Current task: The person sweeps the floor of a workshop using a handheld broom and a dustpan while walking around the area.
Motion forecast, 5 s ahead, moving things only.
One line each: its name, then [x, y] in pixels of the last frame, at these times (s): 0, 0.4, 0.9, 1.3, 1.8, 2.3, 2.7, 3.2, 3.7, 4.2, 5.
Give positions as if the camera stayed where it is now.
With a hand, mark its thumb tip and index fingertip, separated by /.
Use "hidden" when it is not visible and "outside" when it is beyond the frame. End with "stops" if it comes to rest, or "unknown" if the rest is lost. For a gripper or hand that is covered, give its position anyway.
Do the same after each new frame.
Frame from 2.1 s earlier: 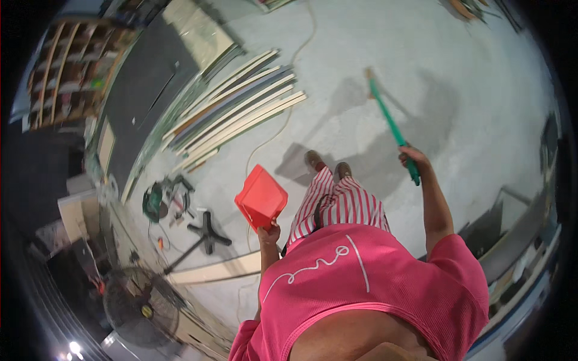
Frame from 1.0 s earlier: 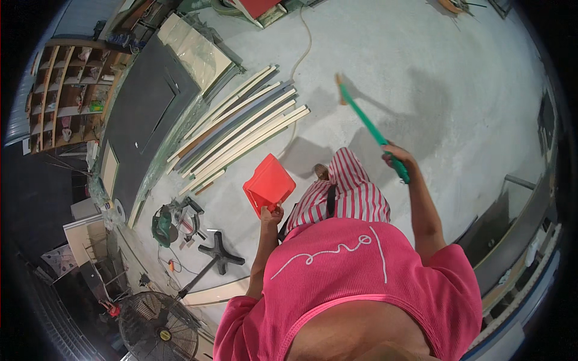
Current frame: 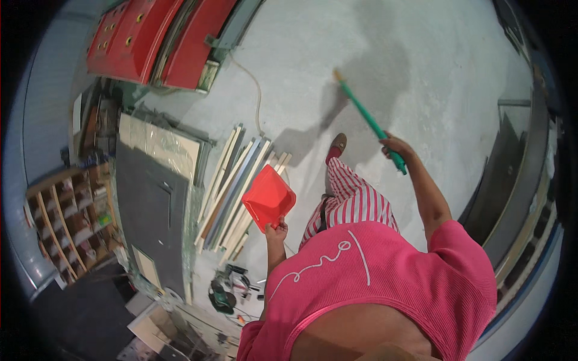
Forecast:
green-handled broom: [366, 116] [320, 128] [407, 79] [353, 54] [356, 33] [417, 37] [412, 56] [417, 89] [445, 22] [432, 30] [438, 1]
red plastic dustpan: [268, 197] [260, 146] [263, 138] [256, 73] [271, 3] [318, 1] outside outside outside stops
left hand: [269, 220]/[278, 216] [258, 176]/[267, 173] [258, 159]/[264, 158] [243, 89]/[251, 90] [251, 15]/[258, 19] outside/[301, 6] outside outside outside stops
right hand: [381, 142]/[381, 134] [342, 140]/[340, 141] [410, 96]/[410, 96] [364, 73]/[361, 74] [362, 47]/[360, 48] [410, 48]/[414, 52] [383, 63]/[392, 76] [409, 82]/[403, 81] [432, 13]/[429, 14] [409, 12]/[406, 19] outside

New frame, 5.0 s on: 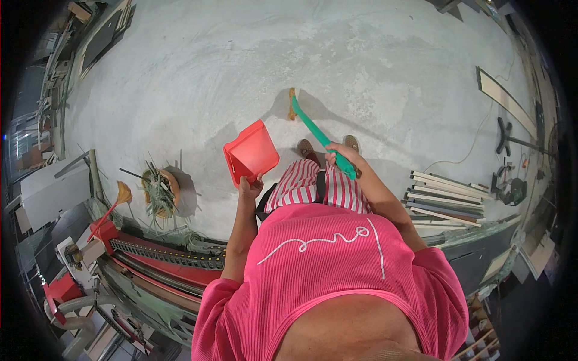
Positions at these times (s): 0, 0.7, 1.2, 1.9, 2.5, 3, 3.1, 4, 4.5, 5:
green-handled broom: [317, 133] [439, 132] [339, 104] [359, 132] [286, 133] [341, 148] [331, 150] [396, 78] [342, 53] [317, 54]
red plastic dustpan: [251, 153] [254, 147] [251, 160] [243, 166] [241, 170] [242, 169] [242, 166] [245, 148] [248, 131] [268, 137]
left hand: [246, 176]/[254, 172] [245, 173]/[255, 169] [247, 183]/[257, 179] [244, 185]/[252, 180] [244, 188]/[251, 184] [243, 185]/[251, 180] [243, 184]/[251, 179] [246, 168]/[255, 164] [252, 155]/[261, 147] [270, 153]/[277, 147]
right hand: [331, 148]/[331, 150] [428, 131]/[430, 134] [339, 130]/[342, 127] [365, 156]/[368, 156] [309, 149]/[313, 153] [346, 160]/[350, 164] [338, 160]/[345, 165] [397, 89]/[400, 95] [346, 73]/[349, 71] [349, 60]/[342, 60]

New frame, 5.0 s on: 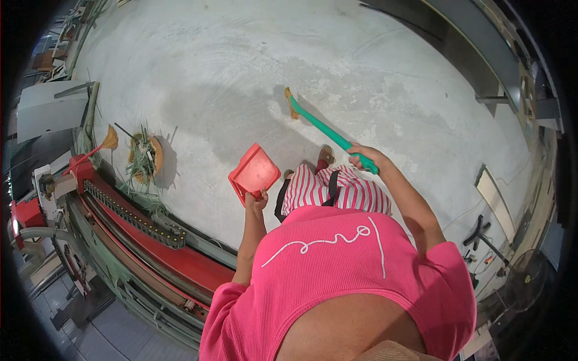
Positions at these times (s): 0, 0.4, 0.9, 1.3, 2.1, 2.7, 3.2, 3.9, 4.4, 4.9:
green-handled broom: [326, 130] [390, 109] [331, 102] [307, 112] [340, 78] [288, 76] [319, 32] [232, 66] [245, 24] [191, 64]
red plastic dustpan: [254, 173] [247, 170] [246, 185] [245, 181] [251, 186] [235, 133] [230, 152] [226, 154] [237, 161] [223, 143]
left hand: [250, 189]/[258, 185] [247, 192]/[255, 187] [246, 203]/[255, 199] [248, 204]/[255, 198] [249, 203]/[257, 199] [239, 155]/[247, 149] [235, 167]/[243, 162] [235, 169]/[242, 163] [246, 171]/[253, 163] [239, 152]/[243, 143]
right hand: [350, 152]/[346, 145] [391, 130]/[392, 127] [332, 126]/[335, 120] [339, 139]/[335, 130] [331, 99]/[333, 101] [326, 83]/[323, 82] [320, 46]/[323, 47] [269, 64]/[264, 63] [252, 32]/[255, 31] [213, 47]/[216, 47]

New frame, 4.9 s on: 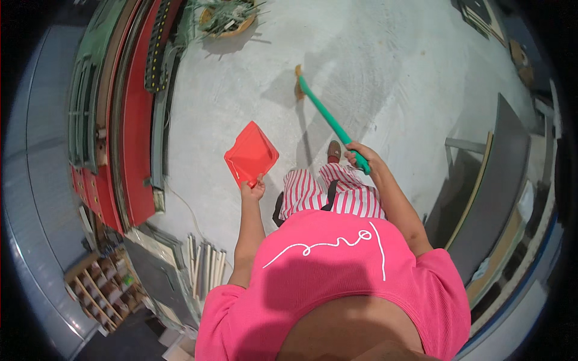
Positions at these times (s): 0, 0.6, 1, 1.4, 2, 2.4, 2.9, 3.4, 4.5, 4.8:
green-handled broom: [328, 117] [367, 129] [291, 127] [275, 202] [301, 200] [290, 138] [311, 172] [290, 111] [279, 154] [271, 112]
red plastic dustpan: [251, 155] [262, 214] [296, 247] [320, 264] [333, 252] [319, 230] [334, 229] [322, 225] [335, 235] [328, 234]
left hand: [247, 179]/[257, 175] [272, 229]/[278, 220] [307, 256]/[309, 248] [334, 269]/[334, 262] [346, 256]/[343, 248] [337, 235]/[335, 226] [346, 232]/[343, 224] [339, 230]/[337, 220] [349, 236]/[345, 227] [344, 234]/[340, 226]
right hand: [348, 147]/[349, 148] [363, 120]/[366, 122] [294, 124]/[300, 124] [307, 203]/[308, 198] [319, 185]/[321, 181] [314, 122]/[311, 119] [327, 141]/[323, 142] [313, 90]/[308, 87] [292, 135]/[294, 132] [289, 95]/[292, 92]

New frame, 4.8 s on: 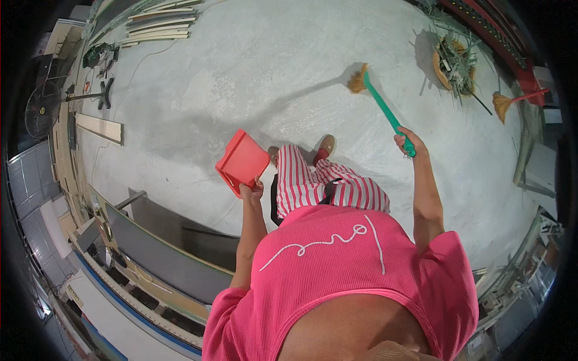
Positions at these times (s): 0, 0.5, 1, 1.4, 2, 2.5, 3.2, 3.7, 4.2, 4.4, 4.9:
green-handled broom: [383, 106] [311, 106] [271, 81] [353, 67] [280, 62] [302, 44] [343, 60] [348, 73] [333, 47] [268, 31] [236, 16]
red plastic dustpan: [242, 162] [238, 156] [219, 132] [223, 112] [222, 100] [217, 113] [226, 88] [222, 88] [223, 90] [215, 90] [198, 78]
left hand: [245, 180]/[254, 174] [234, 170]/[244, 166] [221, 150]/[230, 144] [221, 128]/[230, 123] [217, 116]/[227, 111] [212, 126]/[223, 121] [220, 102]/[231, 100] [219, 102]/[228, 100] [218, 105]/[227, 102] [209, 101]/[219, 97] [195, 91]/[203, 86]
right hand: [400, 129]/[401, 131] [341, 128]/[336, 122] [293, 92]/[294, 92] [374, 86]/[374, 93] [310, 79]/[305, 76] [322, 59]/[322, 62] [364, 86]/[362, 85] [366, 98]/[365, 97] [356, 76]/[355, 73] [300, 43]/[298, 44] [248, 19]/[249, 23]

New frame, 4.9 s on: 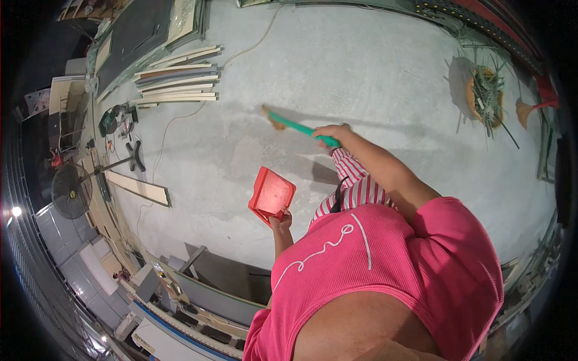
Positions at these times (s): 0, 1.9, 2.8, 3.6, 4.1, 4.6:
green-handled broom: [300, 128] [395, 94] [308, 72] [406, 74] [445, 112] [453, 82]
red plastic dustpan: [272, 195] [265, 129] [253, 138] [263, 63] [314, 57] [366, 102]
left hand: [274, 210]/[280, 204] [259, 148]/[269, 146] [248, 154]/[259, 148] [251, 79]/[261, 80] [299, 74]/[308, 78] [352, 121]/[359, 122]
right hand: [317, 135]/[317, 136] [409, 116]/[408, 125] [336, 92]/[331, 89] [417, 98]/[415, 105] [447, 145]/[444, 141] [458, 98]/[455, 101]

